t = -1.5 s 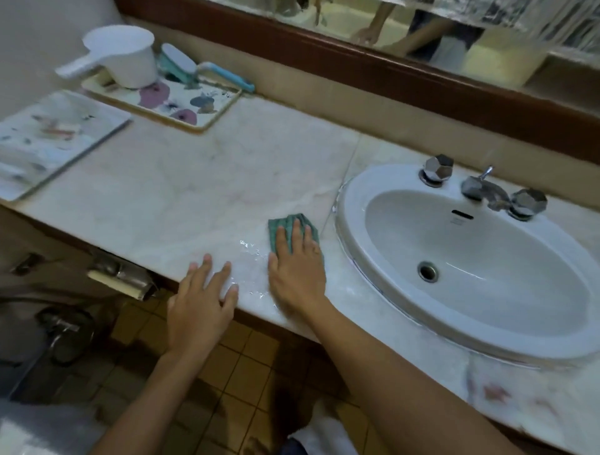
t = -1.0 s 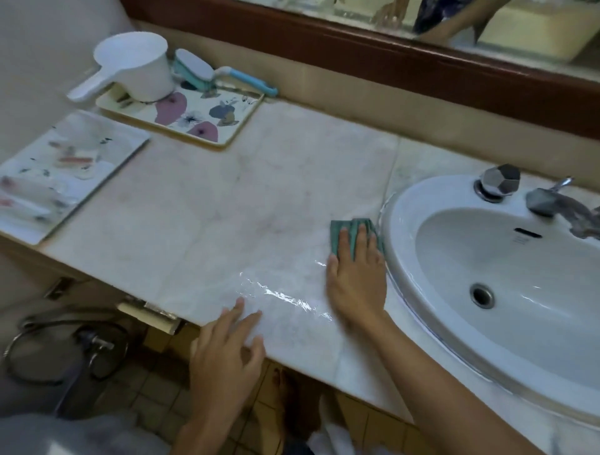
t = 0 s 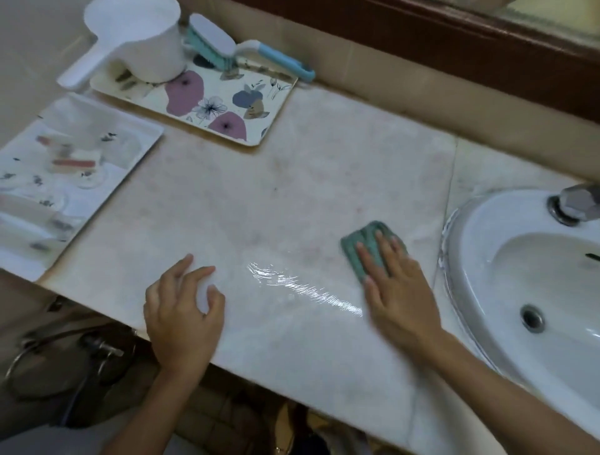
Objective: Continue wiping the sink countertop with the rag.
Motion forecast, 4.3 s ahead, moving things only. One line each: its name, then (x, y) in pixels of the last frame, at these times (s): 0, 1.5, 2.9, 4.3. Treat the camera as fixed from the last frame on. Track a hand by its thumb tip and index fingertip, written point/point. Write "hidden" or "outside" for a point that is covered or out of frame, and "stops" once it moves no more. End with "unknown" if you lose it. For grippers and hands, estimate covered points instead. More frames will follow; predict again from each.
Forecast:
green rag: (371, 248) (213, 200) (396, 272) outside
left hand: (212, 288)/(211, 268) (134, 303)/(128, 279) (296, 317)/(304, 291) (334, 311)/(339, 293)
right hand: (368, 275)/(362, 239) (196, 224)/(201, 192) (373, 291)/(390, 261) outside

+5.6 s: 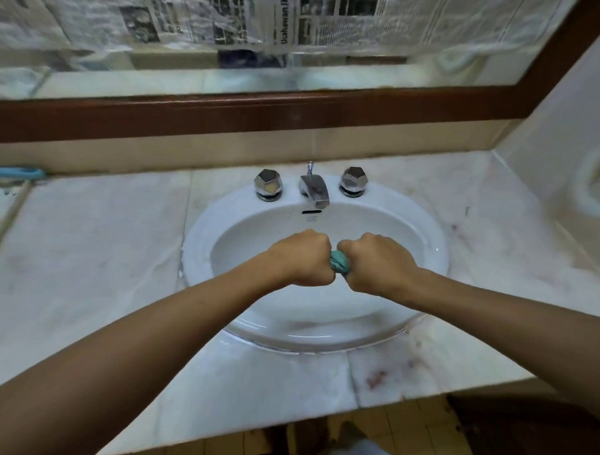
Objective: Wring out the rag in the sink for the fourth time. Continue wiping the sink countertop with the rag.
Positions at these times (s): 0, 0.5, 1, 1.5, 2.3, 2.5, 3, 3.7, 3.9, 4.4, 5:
green rag: (339, 262) (348, 249) (338, 214) (301, 227) (399, 237) (421, 260) (538, 285) (513, 210) (483, 167) (499, 265) (561, 308)
left hand: (327, 270)/(317, 267) (315, 239)/(332, 216) (310, 213)/(306, 203) (292, 243)/(289, 238) (368, 246)/(366, 216) (437, 243)/(422, 252) (477, 259)/(449, 255) (457, 248)/(428, 227) (456, 246)/(428, 227) (452, 241)/(435, 226) (450, 242)/(433, 230)
right hand: (350, 264)/(348, 255) (327, 252)/(339, 259) (332, 250)/(355, 226) (310, 226)/(298, 215) (398, 265)/(407, 253) (419, 280)/(422, 259) (552, 294)/(529, 265) (502, 220)/(502, 205) (476, 170)/(474, 161) (501, 291)/(487, 264) (557, 333)/(545, 303)

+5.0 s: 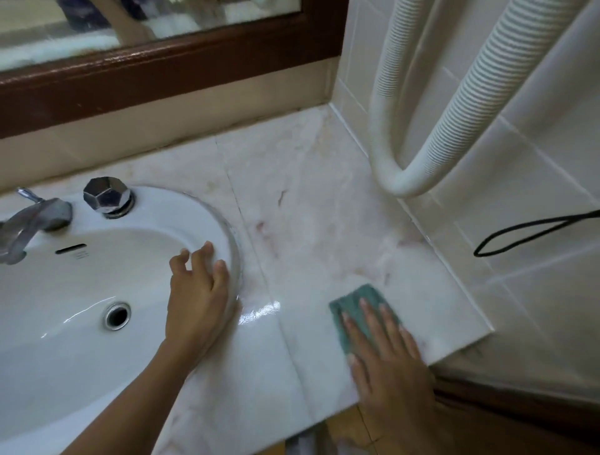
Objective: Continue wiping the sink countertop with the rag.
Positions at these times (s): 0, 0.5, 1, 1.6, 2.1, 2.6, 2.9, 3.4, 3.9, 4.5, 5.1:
green rag: (362, 316) (335, 337) (261, 269) (280, 289) outside outside outside outside outside outside outside
left hand: (219, 262)/(211, 244) (218, 266)/(207, 250) (116, 410)/(120, 379) (42, 443)/(54, 415) outside outside outside outside outside outside outside
right hand: (351, 354)/(346, 312) (329, 378)/(323, 331) (237, 293)/(250, 256) (256, 311)/(273, 274) outside outside outside outside outside outside outside

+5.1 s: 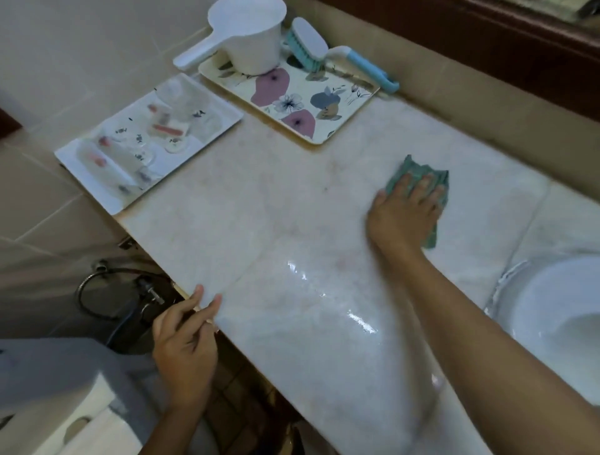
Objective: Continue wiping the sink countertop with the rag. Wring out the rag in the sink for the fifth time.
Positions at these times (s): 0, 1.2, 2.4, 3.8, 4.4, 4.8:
green rag: (419, 190) (411, 295) (382, 374) outside outside outside
left hand: (204, 319)/(214, 298) (306, 219)/(314, 205) (324, 319)/(348, 315) outside outside outside
right hand: (383, 191)/(408, 175) (389, 322)/(402, 286) (357, 408)/(376, 364) outside outside outside

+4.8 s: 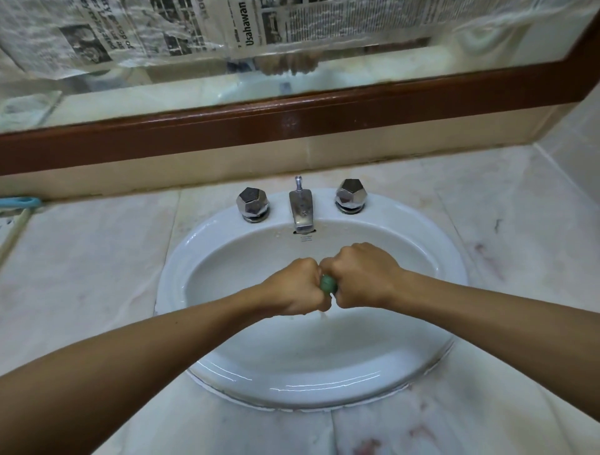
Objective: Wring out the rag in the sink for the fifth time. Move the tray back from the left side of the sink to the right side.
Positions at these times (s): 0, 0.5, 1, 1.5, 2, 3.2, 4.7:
green rag: (328, 282) (319, 278) (303, 298) (299, 328) (262, 360) outside hidden
left hand: (320, 304)/(311, 302) (319, 310)/(309, 303) (279, 300)/(287, 274) (296, 320)/(306, 314) (231, 344)/(251, 336) outside outside
right hand: (336, 284)/(325, 276) (338, 290)/(331, 276) (302, 328)/(304, 316) (291, 355)/(300, 334) (264, 375)/(249, 353) outside outside

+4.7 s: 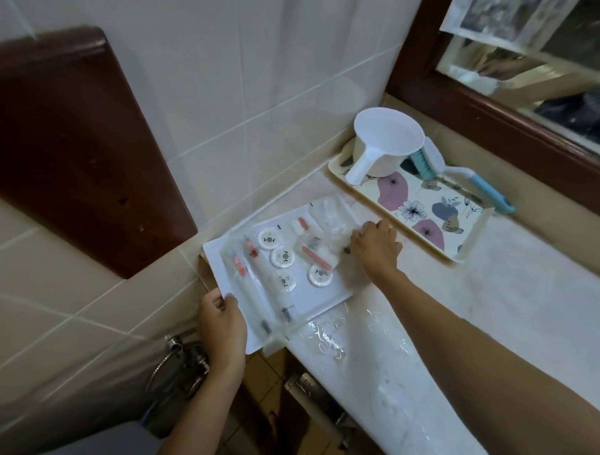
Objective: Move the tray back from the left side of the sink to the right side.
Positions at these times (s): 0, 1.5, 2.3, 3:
white tray of toiletries: (289, 268) outside outside outside
left hand: (228, 295)/(232, 289) outside outside outside

